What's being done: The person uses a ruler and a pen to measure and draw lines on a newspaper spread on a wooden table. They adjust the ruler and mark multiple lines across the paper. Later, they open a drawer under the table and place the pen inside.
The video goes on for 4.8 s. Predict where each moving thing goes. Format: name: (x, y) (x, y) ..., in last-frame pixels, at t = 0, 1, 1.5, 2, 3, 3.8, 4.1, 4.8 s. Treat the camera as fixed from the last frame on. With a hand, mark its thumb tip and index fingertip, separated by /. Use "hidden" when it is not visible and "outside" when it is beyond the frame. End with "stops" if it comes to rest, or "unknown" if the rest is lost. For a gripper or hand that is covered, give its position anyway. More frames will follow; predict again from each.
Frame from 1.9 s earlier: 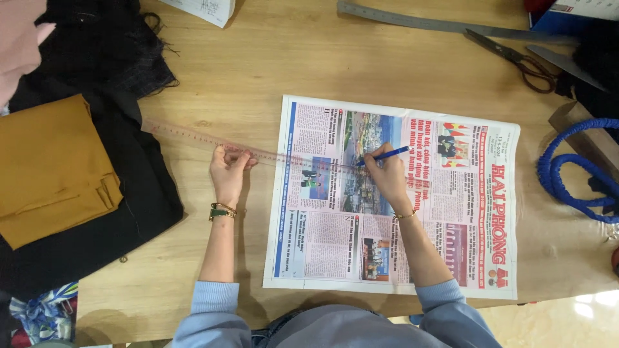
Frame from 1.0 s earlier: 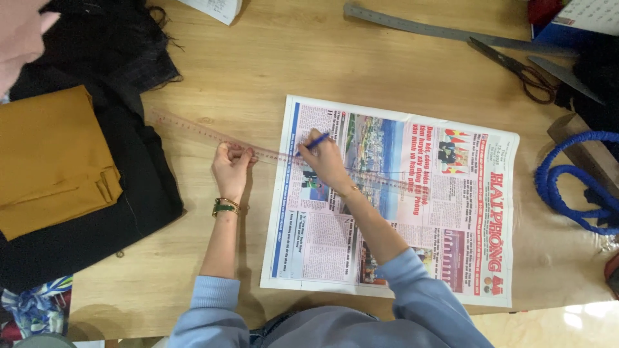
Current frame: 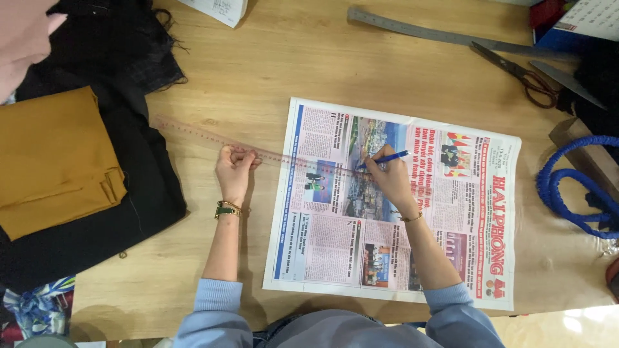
clear pink plastic ruler: (280, 158) (282, 161) (280, 192) (254, 253) (279, 162) (283, 161) (283, 161) (301, 188)
blue pen: (384, 159) (303, 146) (438, 234) (458, 266) (352, 156) (314, 153) (309, 150) (348, 129)
left hand: (254, 154)/(243, 153) (252, 154)/(243, 155) (232, 180)/(231, 179) (207, 238)/(204, 239) (255, 157)/(240, 152) (254, 156)/(241, 154) (255, 156)/(243, 155) (269, 182)/(255, 180)
right hand: (366, 162)/(374, 163) (287, 153)/(294, 152) (432, 220)/(433, 205) (457, 251)/(443, 239) (337, 158)/(339, 159) (296, 159)/(300, 158) (289, 158)/(295, 156) (334, 127)/(336, 126)

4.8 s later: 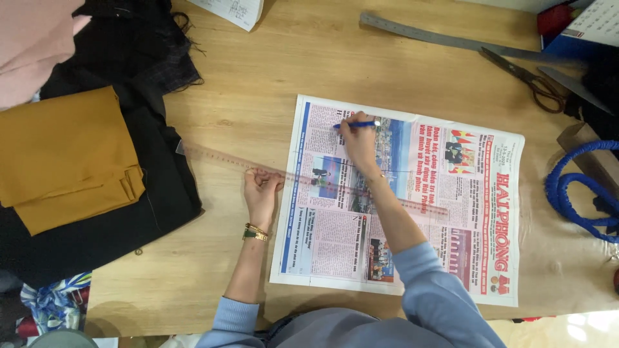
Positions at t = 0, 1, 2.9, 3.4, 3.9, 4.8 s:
blue pen: (356, 125) (415, 132) outside outside outside (386, 142)
right hand: (342, 122)/(344, 122) (400, 130)/(407, 130) outside outside outside (379, 141)/(378, 139)

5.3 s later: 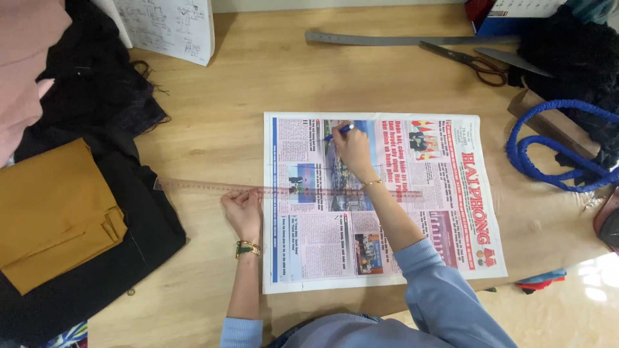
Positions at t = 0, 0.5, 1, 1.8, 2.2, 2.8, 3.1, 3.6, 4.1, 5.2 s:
clear pink plastic ruler: (288, 191) (288, 194) (288, 192) (287, 192) (274, 176) (264, 172) stops
blue pen: (339, 132) (364, 131) (373, 143) (382, 148) (344, 158) (332, 157) (332, 157) (332, 156) (332, 156) (321, 155)
left hand: (251, 195)/(236, 195) (252, 197)/(236, 196) (252, 197)/(238, 197) (253, 194)/(240, 194) (236, 175)/(227, 175) (237, 172)/(225, 170) stops
right hand: (333, 134)/(335, 137) (349, 133)/(352, 135) (370, 140)/(366, 138) (378, 145)/(373, 147) (333, 159)/(334, 153) (326, 156)/(326, 156) (327, 156)/(326, 156) (328, 155)/(327, 157) (327, 154)/(325, 157) (310, 159)/(312, 159)

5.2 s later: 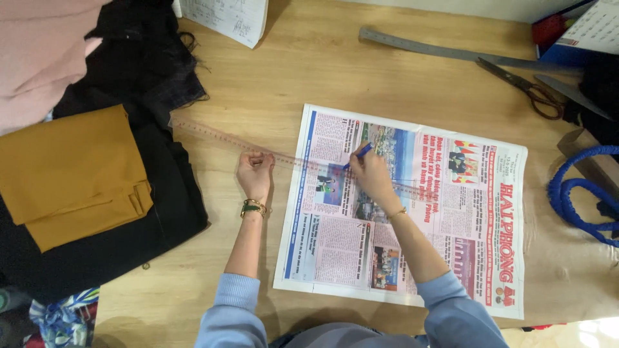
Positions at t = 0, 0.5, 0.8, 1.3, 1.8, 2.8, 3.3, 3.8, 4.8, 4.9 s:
clear pink plastic ruler: (295, 161) (300, 162) (333, 216) (354, 222) (367, 224) stops
blue pen: (358, 157) (446, 259) (503, 326) outside outside (618, 321) outside outside hidden hidden
left hand: (269, 155)/(260, 154) (272, 160)/(262, 158) (299, 211)/(292, 211) (348, 248)/(331, 225) outside (599, 319)/(590, 308) (538, 255)/(531, 223) (533, 259)/(532, 230) (544, 265)/(545, 235) (547, 265)/(546, 236)
right hand: (345, 159)/(347, 159) (426, 191)/(427, 192) (499, 316)/(501, 312) outside/(503, 344) outside outside outside outside outside outside

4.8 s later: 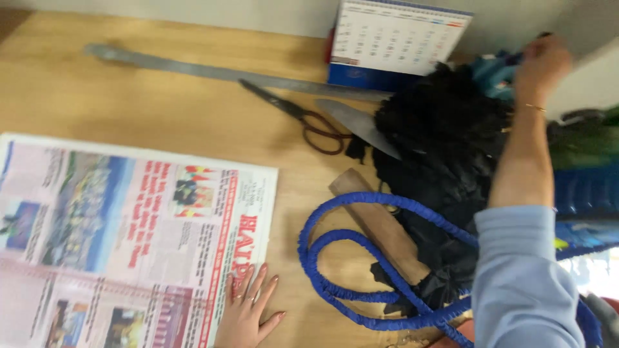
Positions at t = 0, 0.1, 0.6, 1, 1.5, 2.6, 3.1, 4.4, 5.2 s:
clear pink plastic ruler: (48, 276) (48, 276) (48, 276) (48, 276) (11, 281) (51, 266) outside (24, 218) (24, 217)
black pen: (537, 43) (535, 48) (363, 150) (171, 263) hidden hidden outside (108, 269) (163, 205)
left hand: (284, 314)/(276, 279) (286, 314)/(278, 280) (290, 300)/(284, 274) outside outside outside outside outside outside
right hand: (534, 45)/(533, 45) (562, 29)/(557, 35) (327, 122)/(323, 117) (126, 292)/(120, 271) (66, 315)/(74, 286) (100, 317)/(105, 288) (43, 305)/(73, 281) (103, 254)/(123, 243) (147, 200)/(154, 199)

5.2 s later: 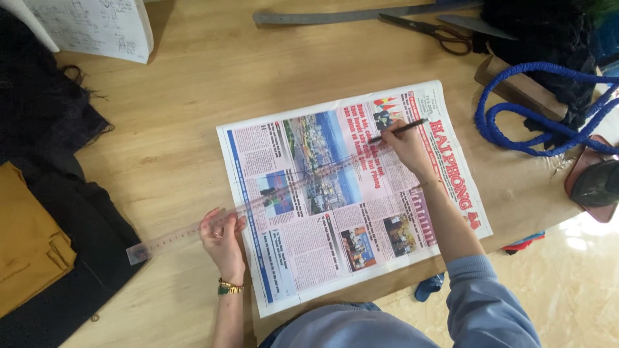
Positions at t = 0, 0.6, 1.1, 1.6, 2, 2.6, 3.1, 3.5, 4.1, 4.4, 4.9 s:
black pen: (399, 130) (391, 126) (390, 127) (390, 127) (394, 124) (396, 130) (397, 135) (376, 139) (373, 144) (405, 134) (407, 137)
left hand: (231, 217)/(217, 212) (234, 214)/(220, 211) (235, 212)/(222, 209) (236, 214)/(223, 212) (237, 215)/(223, 214) (237, 213)/(223, 212) (236, 210)/(222, 209) (238, 211)/(224, 209) (240, 210)/(227, 208) (238, 210)/(223, 208) (244, 216)/(228, 219)
right hand: (379, 135)/(380, 134) (376, 133)/(379, 135) (379, 128)/(383, 118) (382, 127)/(407, 100) (383, 128)/(387, 117) (381, 135)/(383, 132) (379, 140)/(384, 135) (363, 146)/(367, 140) (362, 152)/(365, 147) (393, 139)/(399, 136) (393, 140)/(393, 136)

